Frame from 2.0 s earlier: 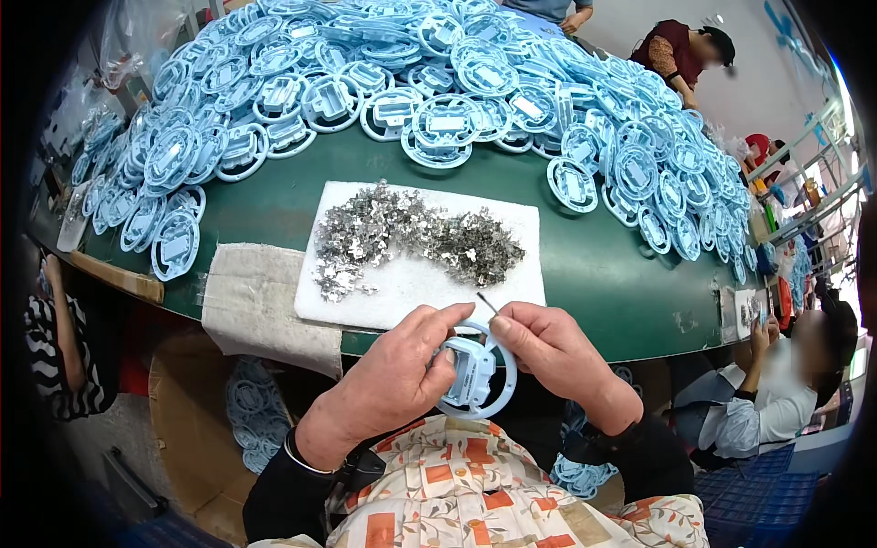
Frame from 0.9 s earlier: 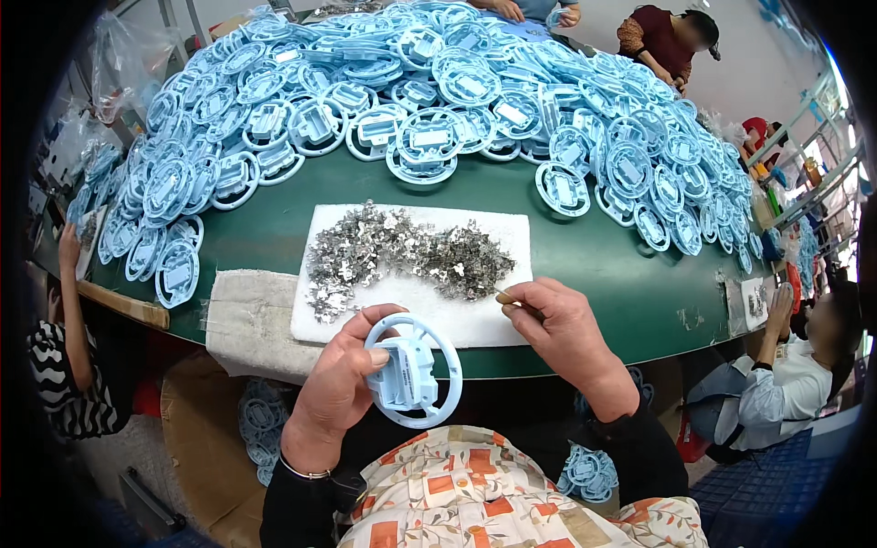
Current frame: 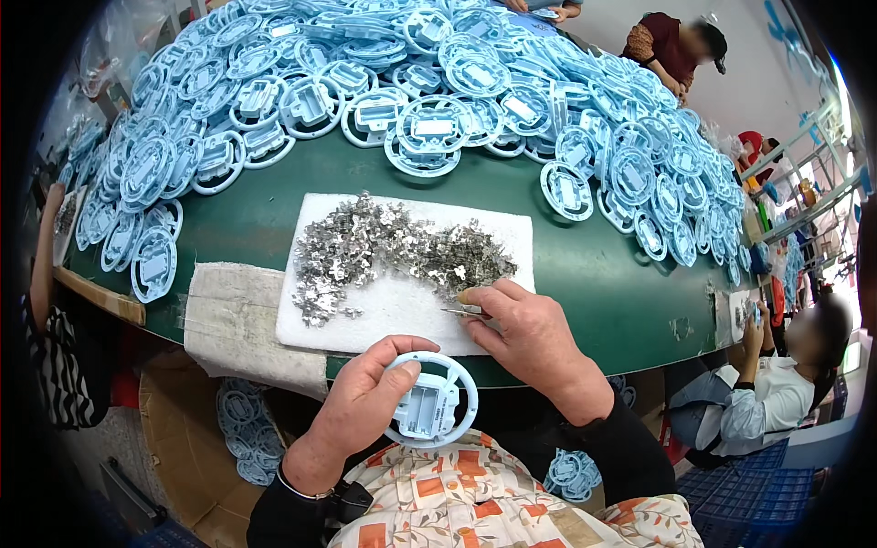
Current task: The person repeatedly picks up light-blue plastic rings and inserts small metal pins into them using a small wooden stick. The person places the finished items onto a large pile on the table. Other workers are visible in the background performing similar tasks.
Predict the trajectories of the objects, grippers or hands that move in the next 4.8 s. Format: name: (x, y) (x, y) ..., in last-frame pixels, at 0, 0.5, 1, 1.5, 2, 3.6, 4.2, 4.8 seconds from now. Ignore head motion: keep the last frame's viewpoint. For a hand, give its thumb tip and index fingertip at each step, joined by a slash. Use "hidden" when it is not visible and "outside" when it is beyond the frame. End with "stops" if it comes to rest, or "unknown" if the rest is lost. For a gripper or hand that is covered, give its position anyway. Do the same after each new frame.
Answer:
light-blue plastic ring: (429, 399) (449, 393) (450, 368) (413, 365) (430, 384) (457, 394) (416, 386) (296, 410)
thin stick tool: (463, 312) (482, 301) (518, 275) (490, 295) (501, 311) (504, 329) (472, 330) (543, 329)
small metal clip: hidden (475, 304) (475, 303) (440, 311) (470, 348) hidden hidden hidden
left hand: (411, 369)/(432, 353) (447, 338)/(459, 333) (459, 318)/(459, 316) (431, 320)/(429, 317) (425, 340)/(438, 335) (437, 377)/(448, 334) (413, 366)/(456, 361) (260, 419)/(367, 389)
right hand: (476, 321)/(472, 306) (484, 304)/(472, 294) (489, 305)/(476, 294) (462, 316)/(453, 309) (485, 353)/(486, 346) (477, 351)/(464, 356) (442, 366)/(449, 346) (519, 346)/(507, 352)

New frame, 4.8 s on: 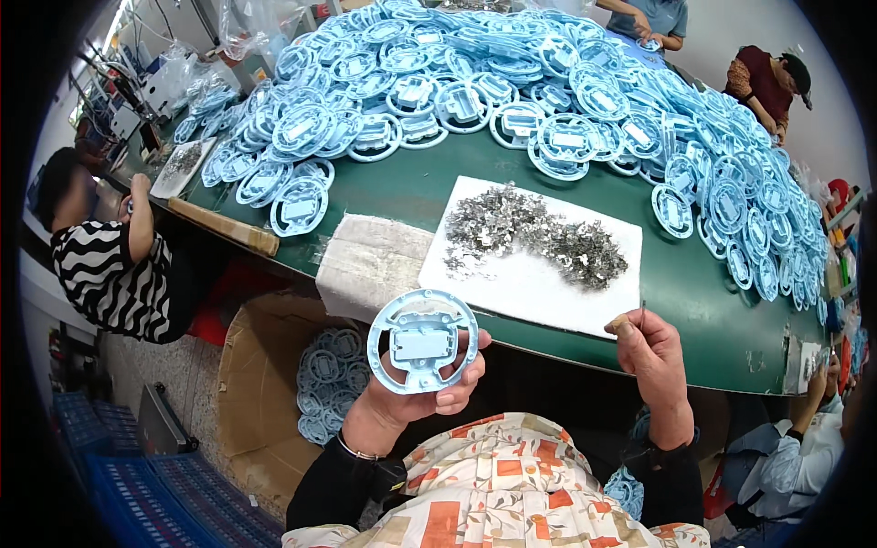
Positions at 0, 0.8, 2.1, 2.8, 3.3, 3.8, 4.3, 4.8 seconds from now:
light-blue plastic ring: (422, 341) (439, 361) hidden hidden hidden hidden hidden hidden
light-blue plastic ring: (567, 140) (567, 140) (550, 142) (591, 185) (582, 340) (530, 382) (523, 376) (530, 364)
thin stick tool: (641, 315) (652, 323) hidden hidden (646, 341) (546, 272) (521, 258) (553, 263)
left hand: (389, 339)/(488, 339) (404, 339)/(421, 318) (571, 172)/(571, 121) (595, 144)/(600, 164) (577, 304)/(590, 314) (532, 351)/(542, 360) (525, 345)/(534, 355) (530, 327)/(539, 344)
right hand: (620, 327)/(609, 334) (631, 328)/(621, 337) (614, 348)/(606, 348) (640, 329)/(615, 331) (623, 346)/(612, 346) (545, 279)/(544, 269) (526, 272)/(524, 261) (559, 270)/(560, 264)

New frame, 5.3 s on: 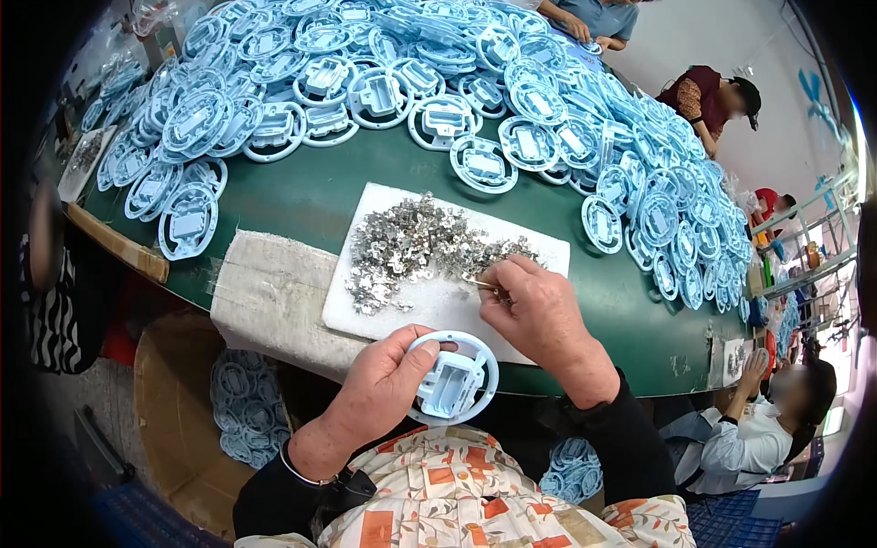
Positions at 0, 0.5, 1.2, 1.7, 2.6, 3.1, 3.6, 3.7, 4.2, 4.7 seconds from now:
light-blue plastic ring: (451, 378) (444, 366) (444, 342) (470, 346) (466, 348) (466, 349) (479, 370) (482, 375) (449, 348) (455, 355)
thin stick tool: (481, 284) (463, 289) (534, 314) (534, 354) (533, 337) (533, 329) (536, 338) (533, 341) (555, 336) (527, 326)
small metal clip: hidden hidden (501, 343) (504, 371) (496, 338) (494, 327) hidden hidden hidden hidden
left hand: (433, 347)/(451, 351) (429, 340)/(443, 339) (406, 317)/(428, 302) (462, 341)/(463, 303) (472, 352)/(461, 312) (465, 348)/(453, 312) (477, 362)/(487, 316) (478, 368)/(495, 327) (444, 308)/(490, 315) (450, 327)/(489, 328)
right hand: (486, 297)/(494, 290) (476, 300)/(477, 291) (504, 350)/(504, 343) (511, 373)/(512, 372) (501, 343)/(513, 338) (501, 330)/(507, 325) (507, 351)/(498, 356) (506, 354)/(497, 360) (522, 339)/(509, 330) (497, 340)/(504, 336)

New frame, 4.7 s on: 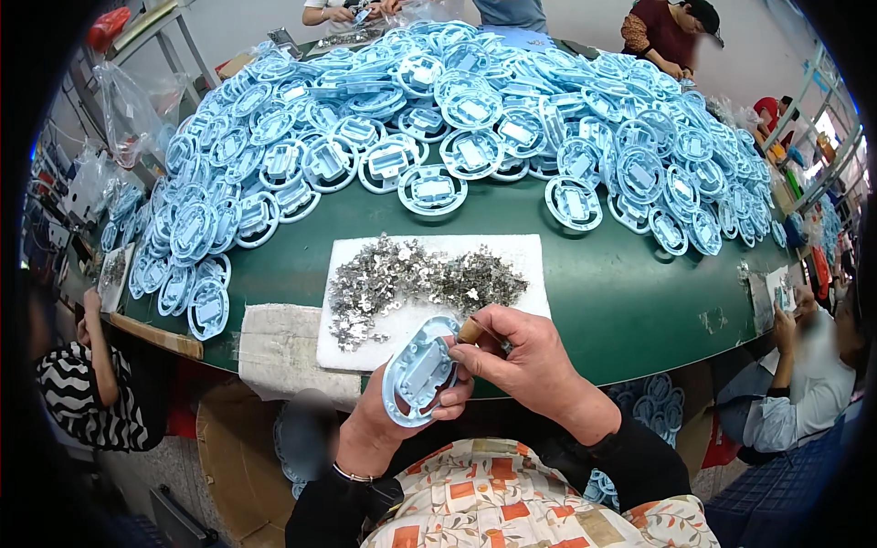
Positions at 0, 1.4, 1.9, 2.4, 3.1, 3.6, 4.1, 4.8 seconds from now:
light-blue plastic ring: (423, 371) (458, 360) (458, 360) (459, 360) (424, 365) (427, 370) (485, 391) (403, 409)
thin stick tool: (485, 332) hidden hidden hidden hidden (454, 406) (431, 367) (407, 322)
left hand: (419, 347)/(453, 340) (456, 357)/(437, 323) (459, 357)/(438, 322) (456, 356)/(438, 325) (425, 348)/(448, 327) (449, 374)/(446, 325) (473, 382)/(469, 345) (398, 389)/(406, 366)
right hand: (456, 350)/(465, 345) (501, 359)/(486, 336) (506, 360)/(487, 340) (495, 363)/(484, 346) (485, 349)/(465, 321) (463, 391)/(439, 357) (519, 389)/(508, 376) (412, 337)/(415, 328)

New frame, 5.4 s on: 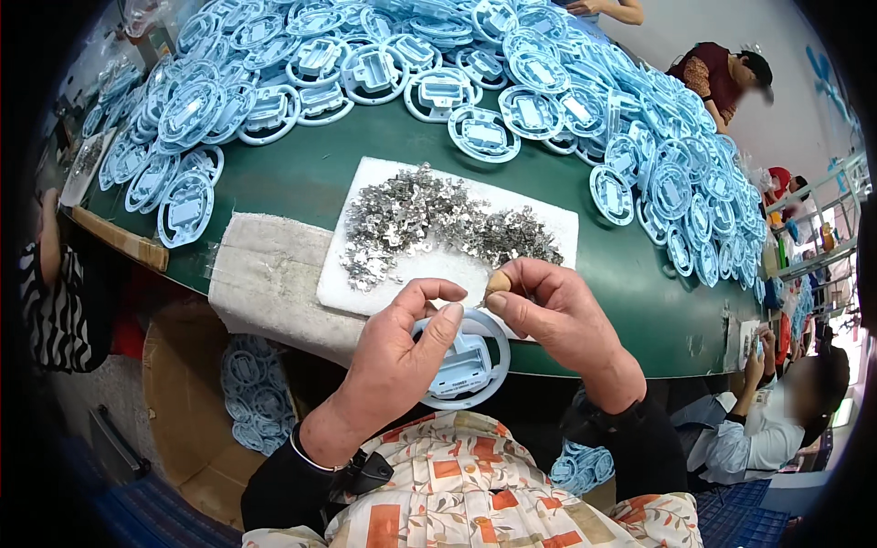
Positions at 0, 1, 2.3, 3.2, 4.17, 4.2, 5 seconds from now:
light-blue plastic ring: (459, 359) (471, 325) (474, 324) (468, 321) (460, 358) (461, 357) (463, 400)
thin stick tool: hidden (495, 306) hidden hidden (536, 318) (532, 319) (483, 282)
left hand: (456, 321)/(459, 297) (470, 324)/(452, 279) (468, 322)/(450, 281) (471, 321)/(448, 282) (469, 351)/(494, 322) (472, 356)/(496, 325) (446, 381)/(467, 348)
right hand: (492, 302)/(490, 307) (497, 312)/(502, 305) (528, 330)/(505, 297) (512, 327)/(512, 319) (529, 341)/(524, 341) (520, 344)/(519, 342) (490, 295)/(486, 283)

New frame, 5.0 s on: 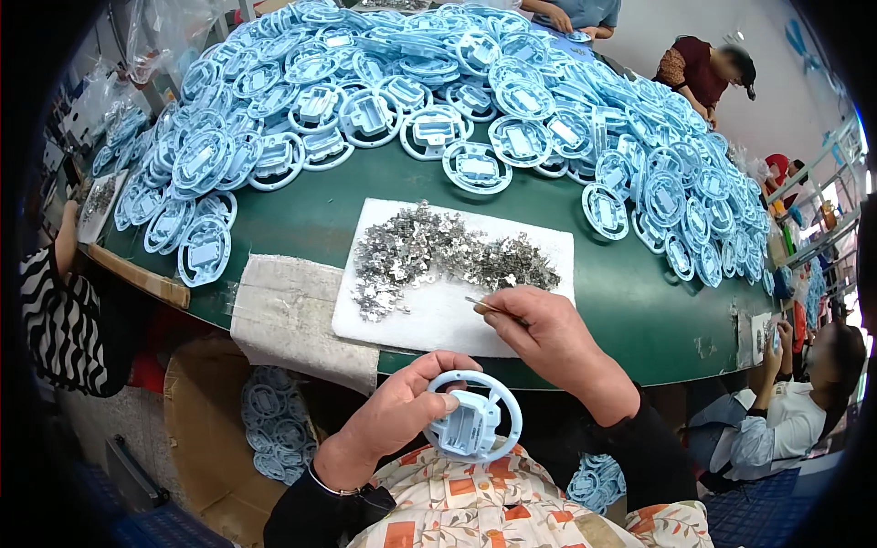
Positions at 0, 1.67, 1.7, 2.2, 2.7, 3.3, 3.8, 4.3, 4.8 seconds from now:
light-blue plastic ring: (471, 416) (453, 405) (451, 404) (448, 399) (450, 400) (446, 398) (448, 398) (454, 404) (505, 397)
thin stick tool: (484, 306) (458, 285) (465, 280) (424, 293) (441, 283) (514, 299) (501, 310) (494, 329) hidden
left hand: (454, 398)/(474, 368) (438, 369)/(462, 355) (437, 370)/(461, 356) (439, 361)/(460, 351) (438, 365)/(461, 353) (431, 362)/(453, 350) (430, 363)/(452, 351) (439, 361)/(461, 354) (508, 330)/(519, 334)
right hand: (491, 317)/(487, 307) (461, 295)/(460, 284) (467, 291)/(465, 280) (428, 301)/(423, 288) (437, 293)/(438, 286) (522, 309)/(519, 297) (516, 313)/(513, 303) (509, 327)/(508, 316) (528, 327)/(525, 322)

